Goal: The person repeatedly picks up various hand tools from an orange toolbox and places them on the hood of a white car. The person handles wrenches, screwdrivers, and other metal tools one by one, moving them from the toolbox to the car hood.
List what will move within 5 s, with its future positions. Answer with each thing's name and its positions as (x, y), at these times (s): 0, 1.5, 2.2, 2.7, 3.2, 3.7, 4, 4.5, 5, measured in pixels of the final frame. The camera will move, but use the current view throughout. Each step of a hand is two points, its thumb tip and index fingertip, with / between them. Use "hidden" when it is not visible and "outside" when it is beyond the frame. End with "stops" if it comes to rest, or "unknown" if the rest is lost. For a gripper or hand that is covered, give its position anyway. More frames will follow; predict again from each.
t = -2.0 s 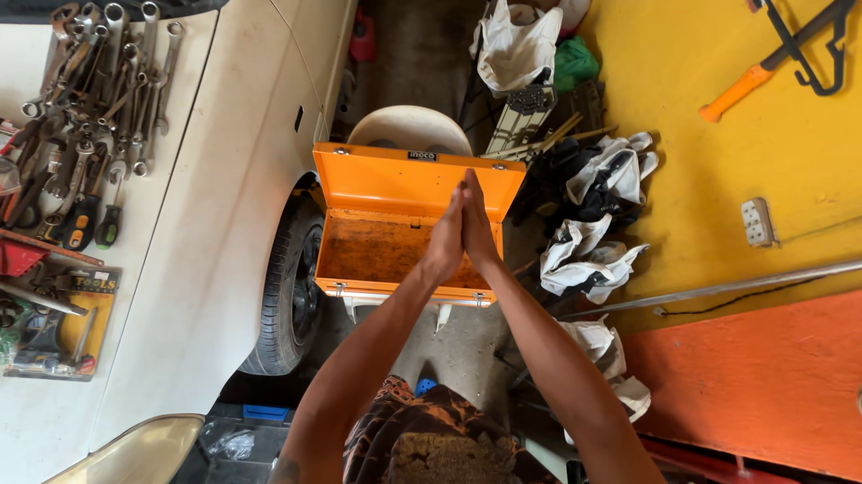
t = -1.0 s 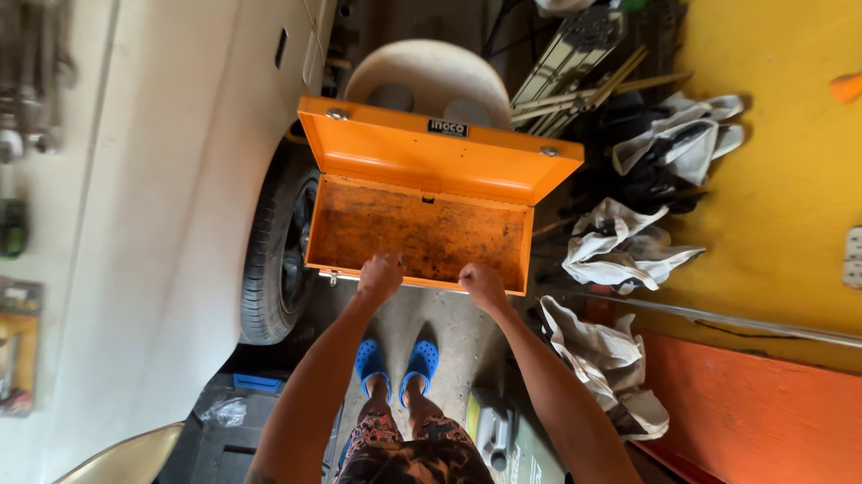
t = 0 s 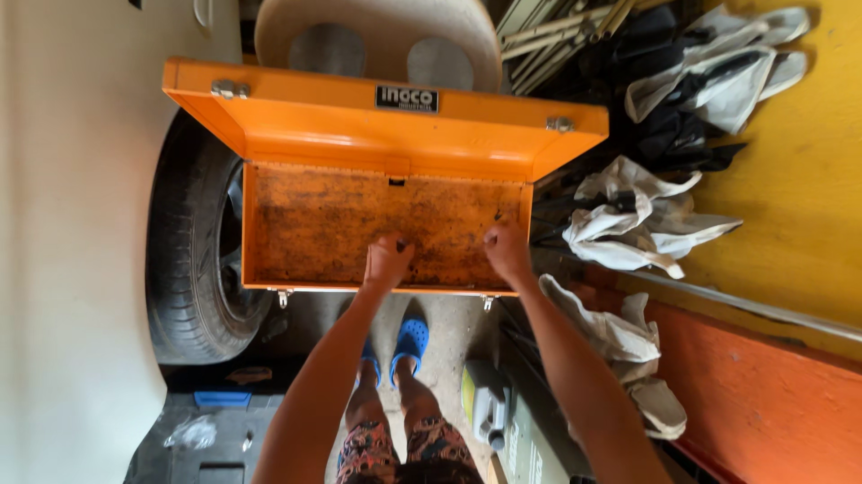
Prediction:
small silver wrench: hidden (447, 265) (307, 252) outside outside hidden hidden hidden hidden
left hand: (412, 246)/(403, 245) (414, 260)/(409, 256) (320, 259)/(346, 266) outside outside outside outside outside outside
right hand: (489, 240)/(487, 240) (481, 259)/(484, 269) (364, 279)/(356, 280) (15, 255)/(18, 269) outside outside outside outside outside

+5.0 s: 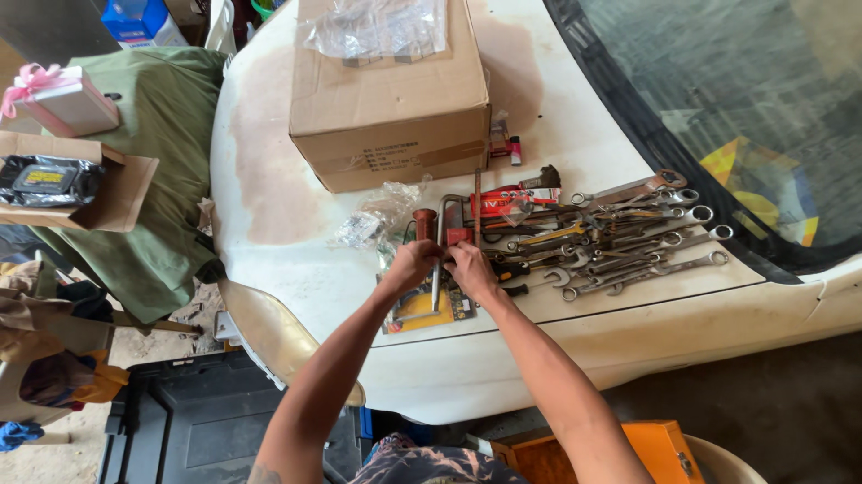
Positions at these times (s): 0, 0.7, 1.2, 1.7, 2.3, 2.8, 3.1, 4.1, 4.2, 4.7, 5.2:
left hand: (437, 258)/(441, 252) (431, 255)/(434, 252) (470, 262)/(476, 260) (628, 373)/(636, 372) outside outside outside outside outside outside outside
right hand: (447, 266)/(449, 257) (443, 267)/(446, 260) (490, 275)/(489, 268) (644, 418)/(641, 404) outside outside outside outside outside outside outside

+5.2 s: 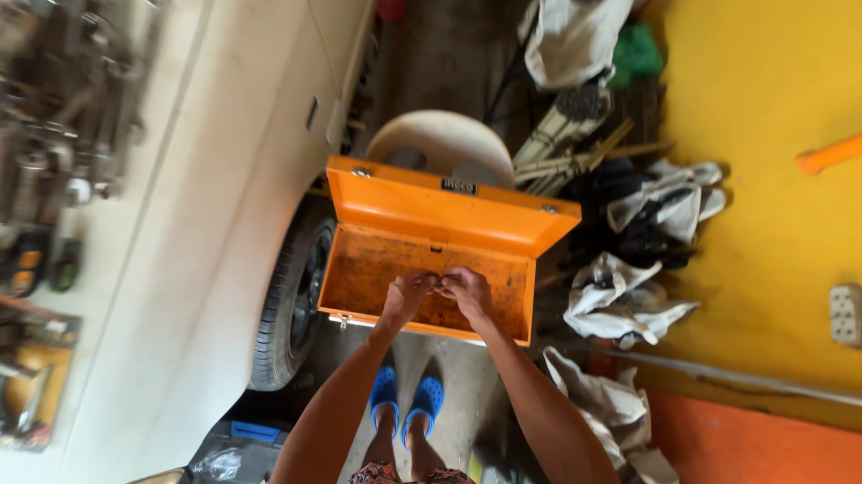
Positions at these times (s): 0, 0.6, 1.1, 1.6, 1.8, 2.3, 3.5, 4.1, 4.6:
tiny metal bit: (439, 282) (355, 267) (149, 301) outside hidden hidden hidden hidden hidden
left hand: (430, 279)/(434, 276) (349, 267)/(350, 259) (152, 296)/(165, 298) outside outside/(7, 355) (89, 303)/(95, 296) (480, 287)/(474, 257) (408, 301)/(425, 287) (376, 338)/(383, 329)
right hand: (446, 280)/(444, 275) (367, 263)/(363, 260) (147, 311)/(134, 298) outside (2, 339)/outside (92, 304)/(97, 295) (499, 285)/(479, 261) (434, 305)/(431, 287) (447, 343)/(447, 333)

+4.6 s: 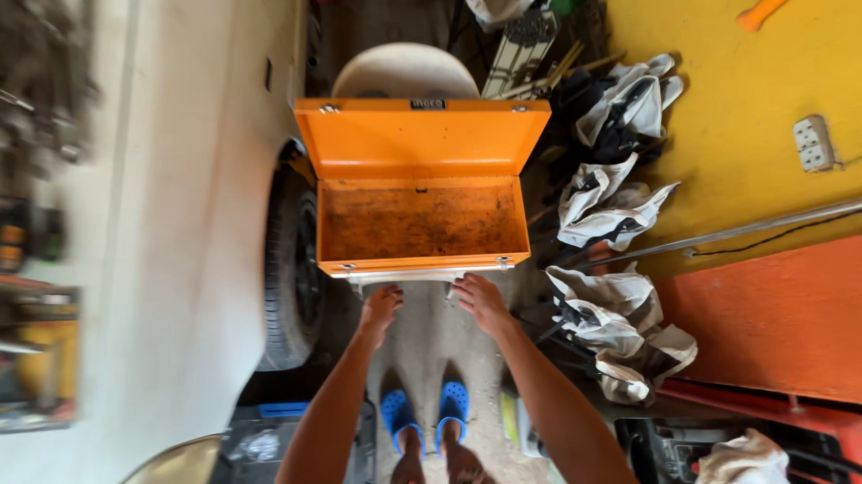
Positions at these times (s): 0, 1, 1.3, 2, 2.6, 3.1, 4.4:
orange toolbox drawer: (423, 272) (426, 273) (427, 281) (430, 293) (427, 297) (424, 301) (413, 310)
left hand: (394, 296)/(399, 287) (391, 293)/(392, 298) (408, 311)/(405, 305) (411, 339)/(409, 327) (411, 338)/(407, 327) (401, 326)/(400, 322) (403, 284)/(404, 282)
right hand: (466, 283)/(463, 276) (472, 290)/(472, 295) (456, 315)/(457, 304) (463, 336)/(459, 326) (462, 339)/(460, 327) (438, 308)/(440, 300) (485, 300)/(488, 287)

